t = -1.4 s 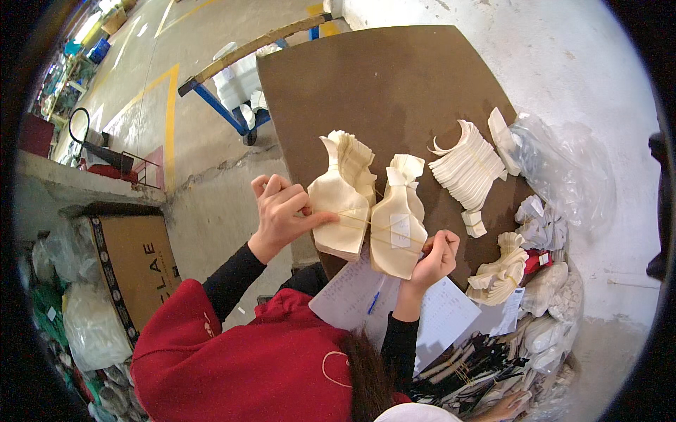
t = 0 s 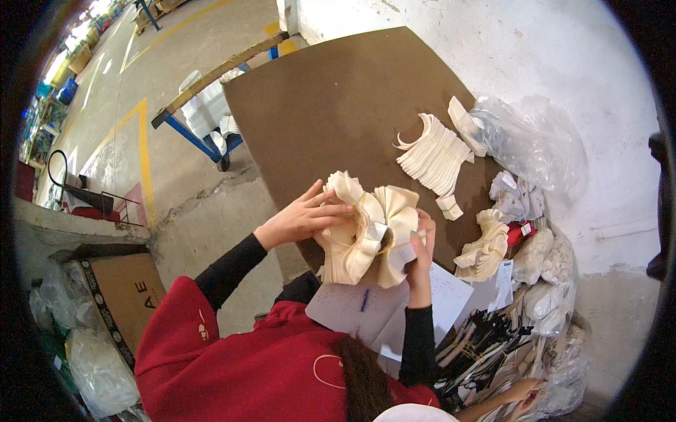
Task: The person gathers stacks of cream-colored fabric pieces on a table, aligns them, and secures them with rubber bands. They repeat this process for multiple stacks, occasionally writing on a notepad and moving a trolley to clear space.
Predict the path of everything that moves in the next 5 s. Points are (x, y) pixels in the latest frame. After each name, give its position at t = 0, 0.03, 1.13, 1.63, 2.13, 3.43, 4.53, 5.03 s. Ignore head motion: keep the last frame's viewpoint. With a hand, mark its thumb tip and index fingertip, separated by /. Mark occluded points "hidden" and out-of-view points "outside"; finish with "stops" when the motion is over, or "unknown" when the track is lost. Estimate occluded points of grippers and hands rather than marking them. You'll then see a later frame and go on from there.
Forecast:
large bundle of cream fabric pieces: (368, 230) (367, 232) (365, 217) (363, 212) (365, 214) (356, 224) (352, 220) (353, 219)
yellow rubber band: (368, 249) (367, 251) (357, 242) (355, 240) (351, 231) hidden (444, 262) (458, 271)
left hand: (320, 225)/(346, 218) (318, 226)/(344, 220) (350, 263)/(341, 245) (352, 254)/(346, 237) (336, 237)/(345, 219) (413, 254)/(435, 217) (394, 256)/(413, 232) (395, 259)/(405, 244)
right hand: (417, 237)/(412, 226) (414, 238)/(412, 228) (365, 259)/(375, 249) (359, 264)/(365, 260) (344, 262)/(356, 236) (423, 235)/(420, 237) (539, 278)/(520, 296) (538, 284)/(516, 307)

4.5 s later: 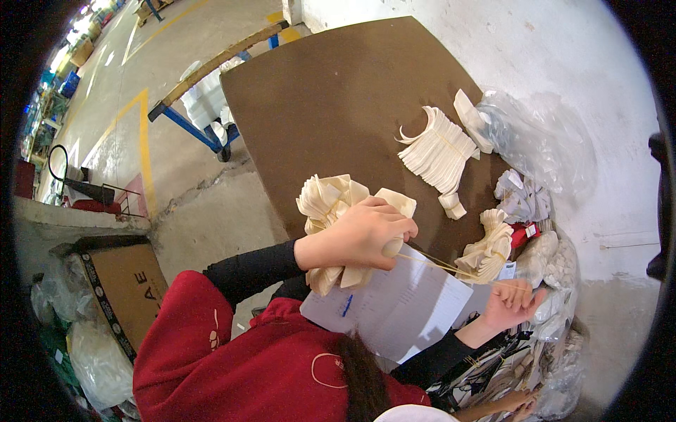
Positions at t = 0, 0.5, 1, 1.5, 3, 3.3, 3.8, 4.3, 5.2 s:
large bundle of cream fabric pieces: (346, 222) (348, 221) (347, 222) (347, 220) (350, 231) (347, 231) (348, 236) (338, 239) (349, 239)
yellow rubber band: (444, 266) (457, 278) (459, 281) (450, 240) hidden hidden hidden hidden (377, 260)
left hand: (390, 260)/(411, 236) (391, 263)/(403, 248) (398, 270)/(401, 247) (399, 251)/(409, 238) (376, 231)/(367, 231) (365, 234)/(360, 234) (363, 233)/(363, 230) (337, 234)/(352, 224) (350, 232)/(370, 212)
right hand: (541, 287)/(521, 306) (539, 296)/(515, 318) (521, 312)/(541, 273) (455, 224)/(483, 197) (397, 178)/(392, 199) (365, 182)/(383, 203) (362, 209)/(361, 218) (367, 208)/(355, 216) (392, 265)/(396, 260)

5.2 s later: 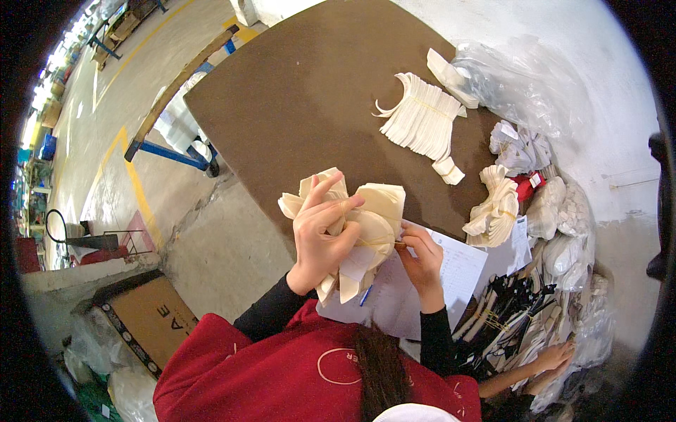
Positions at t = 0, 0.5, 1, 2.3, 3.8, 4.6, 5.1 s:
large bundle of cream fabric pieces: (349, 230) (354, 231) (343, 243) (342, 237) (337, 246) (337, 247) (353, 230)
yellow rubber band: (382, 244) (381, 243) (362, 231) hidden (338, 196) (363, 210) (375, 218)
left hand: (347, 224)/(362, 199) (358, 215)/(370, 197) (333, 214)/(369, 185) (351, 198)/(368, 190) (335, 204)/(327, 199) (325, 207)/(330, 188) (295, 234)/(303, 231)
right hand: (399, 245)/(402, 240) (394, 252)/(396, 246) (356, 242)/(374, 201) (362, 222)/(373, 188) (349, 197)/(364, 199) (350, 214)/(360, 200) (429, 213)/(415, 201)

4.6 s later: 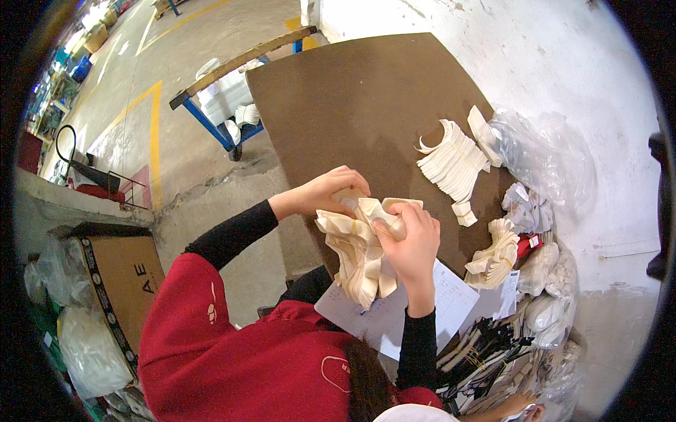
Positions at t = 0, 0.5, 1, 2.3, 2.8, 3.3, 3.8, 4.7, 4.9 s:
large bundle of cream fabric pieces: (365, 247) (375, 240) (348, 208) (345, 142) (348, 147) stops
yellow rubber band: (385, 227) (393, 237) (347, 188) hidden hidden hidden hidden hidden hidden
small banded bundle of cream fabric: (494, 255) (494, 255) (494, 255) (495, 251) (483, 238) (496, 259) stops
blue pen: (371, 307) (371, 307) (371, 307) (371, 307) (371, 307) (380, 316) (442, 363) (447, 338) (444, 340)
left hand: (354, 214)/(363, 198) (316, 231)/(320, 232) (295, 213)/(324, 207) (298, 146)/(302, 144) (288, 179)/(288, 168) (358, 300)/(365, 290) (376, 345)/(388, 339) (382, 339)/(397, 332) (382, 339)/(397, 331)
right hand: (379, 223)/(391, 214) (442, 243)/(429, 233) (354, 262)/(379, 209) (485, 257)/(512, 263) (462, 250)/(502, 240) (382, 287)/(381, 273) (428, 331)/(428, 323) (433, 323)/(430, 338) (430, 324)/(428, 338)

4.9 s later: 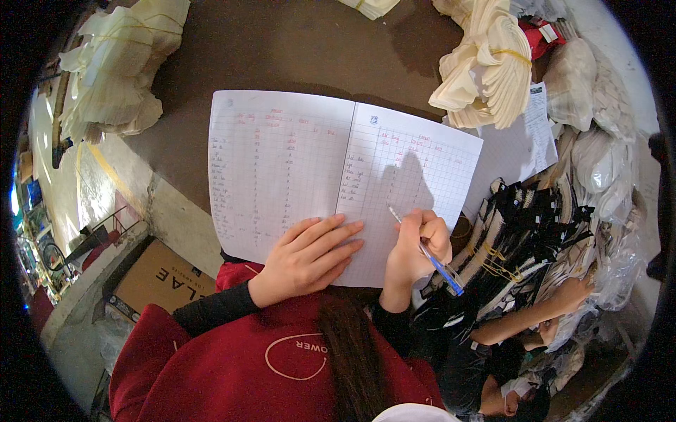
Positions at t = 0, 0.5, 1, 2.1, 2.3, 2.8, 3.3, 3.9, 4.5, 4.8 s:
blue pen: (429, 254) (429, 253) (452, 257) (459, 275) (456, 273) (443, 283) (425, 258) (415, 348) (415, 397) (423, 381)
open notebook: (342, 190) (342, 190) (342, 190) (342, 190) (342, 190) (339, 179) (342, 169) (339, 171) (347, 161) (347, 159)
left hand: (343, 258)/(356, 243) (343, 257)/(357, 242) (341, 257)/(355, 242) (348, 258)/(361, 241) (358, 256)/(373, 226) (258, 154)/(255, 118) (235, 147)/(237, 133) (361, 272)/(372, 251) stops
right hand: (413, 211)/(415, 238) (415, 208)/(416, 237) (440, 214)/(439, 242) (466, 217)/(454, 245) (467, 208)/(454, 237) (463, 200)/(458, 204) (443, 183)/(464, 174) (436, 251)/(460, 241) (470, 339)/(497, 315) (483, 311)/(508, 293)

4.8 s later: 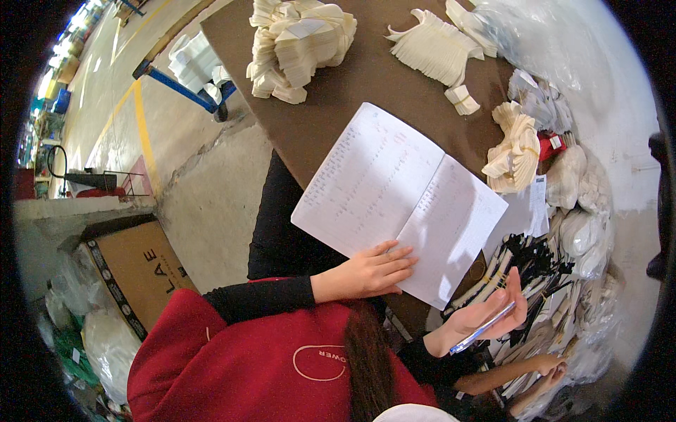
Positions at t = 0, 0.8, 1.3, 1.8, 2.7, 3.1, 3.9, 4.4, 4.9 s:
large bundle of cream fabric pieces: (299, 44) (299, 44) (316, 54) (189, 64) (198, 2) (210, 9) (214, 34) stops
blue pen: (481, 329) (449, 236) hidden hidden hidden hidden hidden hidden hidden
open notebook: (404, 205) (387, 194) stops
left hand: (397, 290)/(409, 271) (273, 167)/(279, 156) (293, 57)/(301, 74) (160, 66)/(181, 87) (136, 14)/(142, 20) (177, 73)/(185, 68) (167, 78)/(179, 76) (176, 79)/(177, 74) (180, 72)/(179, 62)
right hand: (507, 296)/(520, 289) (466, 222)/(479, 194) (415, 42)/(399, 50) (280, 33)/(272, 60) outside/(217, 6) (230, 2)/(231, 15) (215, 45)/(215, 40) (219, 23)/(220, 24) (197, 81)/(202, 62)

